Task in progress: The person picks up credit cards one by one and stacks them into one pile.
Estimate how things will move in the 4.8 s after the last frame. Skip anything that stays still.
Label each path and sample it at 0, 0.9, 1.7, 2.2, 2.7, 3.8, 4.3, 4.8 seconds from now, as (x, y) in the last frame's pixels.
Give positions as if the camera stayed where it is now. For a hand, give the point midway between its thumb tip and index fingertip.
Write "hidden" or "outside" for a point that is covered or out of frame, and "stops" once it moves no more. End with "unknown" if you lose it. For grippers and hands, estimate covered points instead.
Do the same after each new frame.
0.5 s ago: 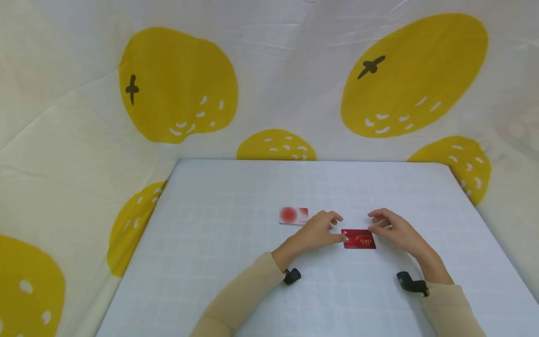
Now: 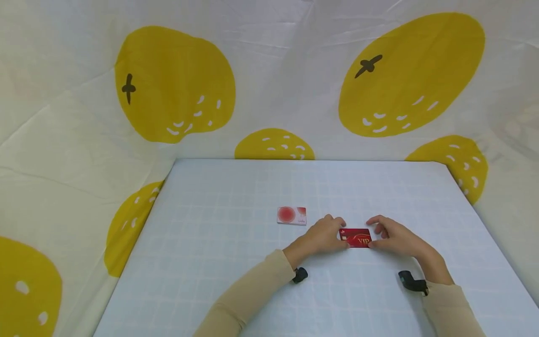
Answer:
red VIP credit card: (356, 238) (356, 238) (356, 237) (356, 237) (356, 237) (339, 221) (315, 211) (293, 210)
left hand: (348, 239) (345, 240) (345, 240) (344, 240) (345, 240) (333, 220) (303, 206) (282, 204)
right hand: (369, 236) (369, 239) (369, 238) (367, 236) (367, 233) (357, 214) (333, 206) (311, 205)

